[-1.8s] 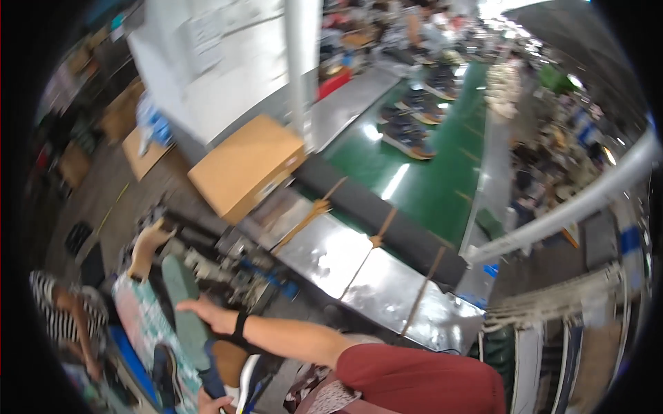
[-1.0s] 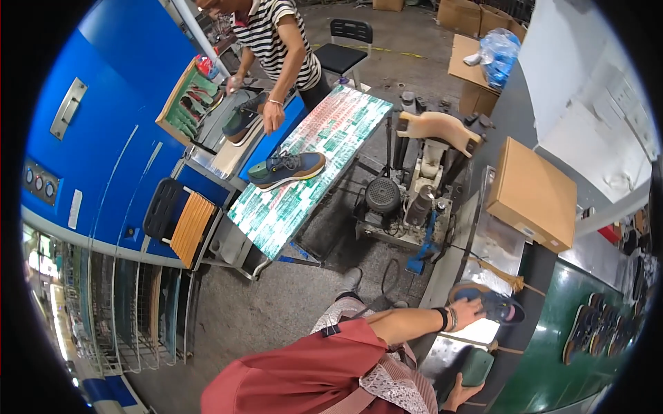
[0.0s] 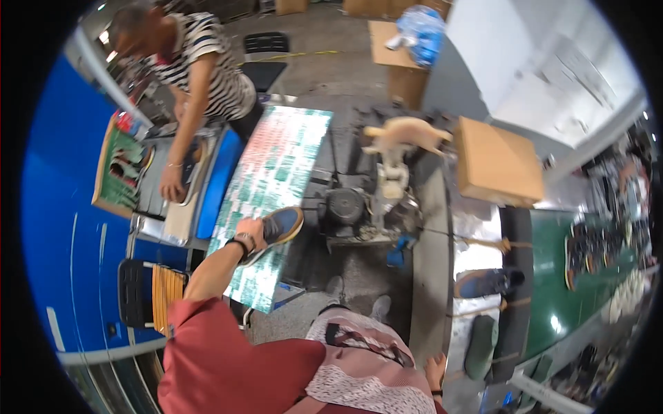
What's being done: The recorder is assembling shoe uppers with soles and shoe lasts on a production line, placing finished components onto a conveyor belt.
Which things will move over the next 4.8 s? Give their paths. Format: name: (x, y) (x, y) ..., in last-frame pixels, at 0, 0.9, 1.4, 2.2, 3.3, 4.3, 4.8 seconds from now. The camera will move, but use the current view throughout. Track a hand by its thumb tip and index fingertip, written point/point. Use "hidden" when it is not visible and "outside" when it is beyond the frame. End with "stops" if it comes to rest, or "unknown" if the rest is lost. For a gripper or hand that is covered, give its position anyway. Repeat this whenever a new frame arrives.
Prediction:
navy sneaker with brown trim: (271, 230) (444, 241) (433, 222) (449, 232) (444, 242) (444, 278) (418, 279)
green shoe last: (257, 216) (416, 213) hidden hidden (403, 208) (446, 231) (388, 260)
left hand: (266, 247)/(257, 227) (419, 261)/(434, 219) (426, 252)/(416, 204) (430, 254)/(428, 216) (433, 257)/(424, 227) (442, 301)/(432, 252) (403, 314)/(380, 310)
right hand: (428, 356)/(440, 352) (446, 222)/(482, 186) (430, 196)/(459, 150) (449, 198)/(472, 157) (478, 202)/(462, 205) (470, 242)/(438, 233) (430, 243)/(403, 248)

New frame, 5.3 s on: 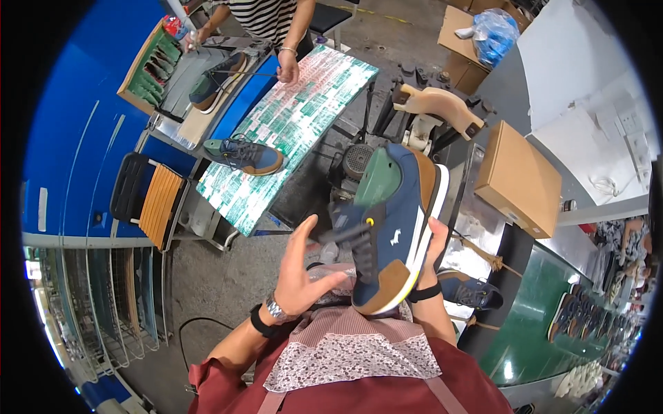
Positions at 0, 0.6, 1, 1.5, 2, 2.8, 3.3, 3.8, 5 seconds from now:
navy sneaker with brown trim: (399, 233) (356, 229) (311, 218) (312, 214) (297, 207) (299, 213) (285, 205) (279, 164) (239, 191)
green shoe last: (378, 179) (350, 180) (327, 189) (323, 189) (304, 181) (309, 185) (285, 173) (271, 125) (226, 111)
left hand: (345, 278)/(329, 233) (327, 283)/(323, 224) (280, 248)/(297, 210) (283, 233)/(295, 222) (275, 220)/(278, 225) (277, 226)/(280, 226) (264, 221)/(273, 222) (255, 183)/(270, 186) (221, 221)/(225, 199)
right hand: (431, 218)/(407, 216) (418, 166)/(398, 158) (349, 179)/(345, 185) (347, 177)/(344, 184) (331, 174)/(327, 179) (334, 180)/(332, 189) (316, 165)/(314, 176) (303, 112)/(309, 126) (244, 130)/(254, 136)

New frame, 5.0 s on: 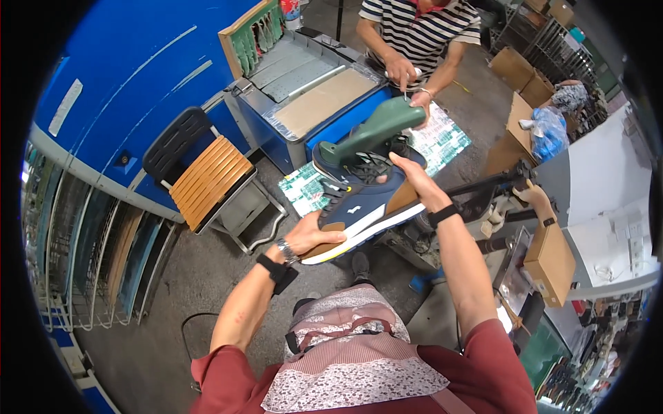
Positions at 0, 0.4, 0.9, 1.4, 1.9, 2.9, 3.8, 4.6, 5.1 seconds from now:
navy sneaker with brown trim: (500, 344) (500, 344) (500, 344) (500, 344) (500, 344) (497, 355) (521, 353) (530, 364) (530, 364)
green shoe last: hidden hidden hidden hidden (445, 401) (445, 401) (445, 401) (463, 397) (445, 403)
navy sneaker with brown trim: (363, 212) (323, 277) (316, 275) (373, 292) (473, 354) (454, 354) (528, 359) (547, 365) (547, 365)
green shoe last: (375, 129) (375, 129) (434, 199) (448, 413) outside outside outside outside outside
left hand: (345, 237)/(338, 214) (315, 305)/(306, 283) (319, 291)/(316, 276) (358, 306)/(370, 285) (467, 380)/(483, 360) (491, 366)/(489, 362) (560, 354)/(559, 344) (480, 386)/(461, 389) (456, 396)/(439, 396)
right hand: (392, 156)/(383, 163) (399, 126)/(387, 134) (453, 196)/(412, 166) outside/(460, 403) outside outside outside (459, 400)/(434, 405) (432, 403)/(421, 404)

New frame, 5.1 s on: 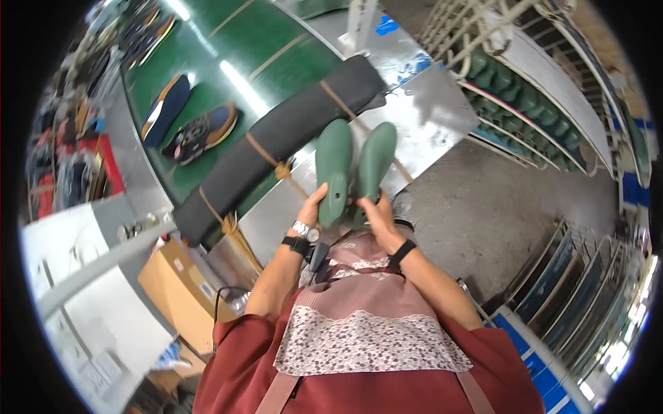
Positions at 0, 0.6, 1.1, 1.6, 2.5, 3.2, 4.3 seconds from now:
green shoe last: (334, 171) (418, 172) (558, 178) hidden hidden hidden hidden
green shoe last: (375, 166) (446, 172) (568, 189) hidden hidden hidden hidden
navy sneaker with brown trim: hidden hidden hidden hidden (378, 367) (350, 347) (251, 222)
green shoe last: hidden hidden hidden hidden (399, 387) (337, 357) hidden
navy sneaker with brown trim: (367, 400) (367, 400) (367, 400) (367, 400) (367, 400) (398, 377) (274, 360)
green shoe last: (382, 413) (382, 413) (382, 413) (382, 413) (382, 413) (410, 397) (282, 395)
left hand: (322, 183)/(340, 183) (402, 184)/(421, 184) (560, 190)/(553, 169) (538, 184)/(539, 170) (386, 359)/(376, 367) (408, 343)/(398, 351) (293, 322)/(265, 353)
right hand: (360, 199)/(366, 187) (459, 201)/(446, 184) (568, 207)/(566, 199) (541, 154)/(537, 152) (343, 338)/(325, 345) (350, 339)/(329, 336) (254, 338)/(226, 335)

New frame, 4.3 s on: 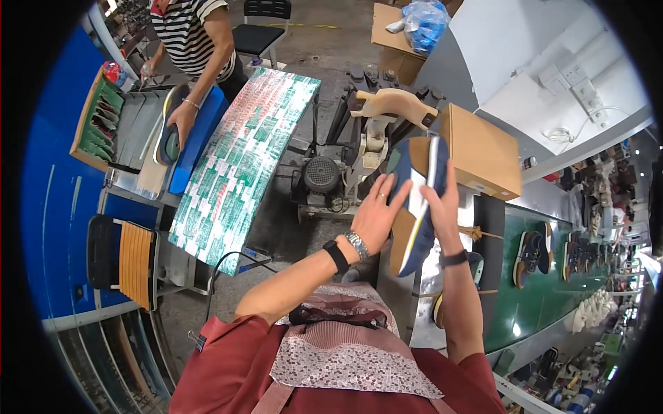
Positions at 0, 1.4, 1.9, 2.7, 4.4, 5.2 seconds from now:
navy sneaker with brown trim: (473, 271) (473, 271) (473, 271) (473, 271) (403, 202) (411, 224)
navy sneaker with brown trim: (417, 205) (408, 230) (312, 289) (464, 228) (469, 228) (469, 228)
green shoe last: (395, 164) hidden (376, 200) (451, 340) hidden hidden
left hand: (389, 229)/(409, 180) (393, 237)/(406, 243) (280, 294)/(284, 268) (433, 243)/(437, 223) (377, 206)/(399, 218) (392, 215)/(411, 218)
right hand: (427, 189)/(450, 162) (406, 238)/(446, 200) (408, 189)/(371, 183) (446, 340)/(460, 341) (387, 195)/(414, 154) (431, 221)/(456, 197)

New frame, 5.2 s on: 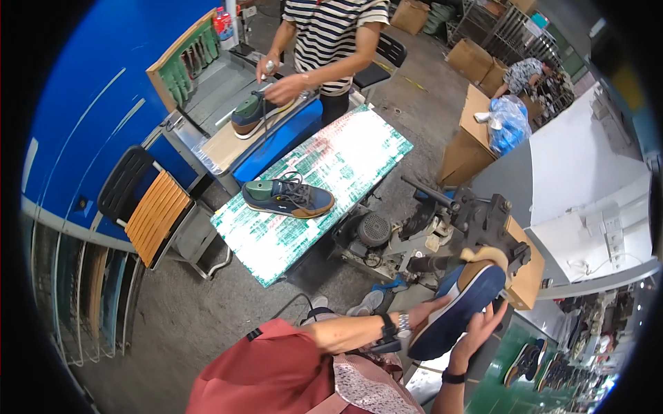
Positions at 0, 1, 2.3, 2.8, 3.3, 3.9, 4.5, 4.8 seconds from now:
navy sneaker with brown trim: (456, 308) (454, 357) (507, 343) (504, 373) (504, 373) hidden hidden hidden
green shoe last: hidden (464, 405) (395, 394) (394, 393) outside outside hidden hidden
navy sneaker with brown trim: (487, 325) (487, 325) (491, 330) (513, 375) (513, 375) hidden hidden hidden
green shoe last: hidden outside (410, 403) (412, 403) outside outside hidden hidden
left hand: (446, 296)/(455, 303) (453, 333)/(455, 328) (519, 326)/(519, 322) (425, 395)/(425, 392) outside outside outside (220, 396)/(225, 393)
right hand: (479, 313)/(499, 300) (458, 411)/outside (427, 381)/(396, 389) (409, 381)/(391, 395) outside outside (180, 413)/outside (178, 394)/(180, 393)

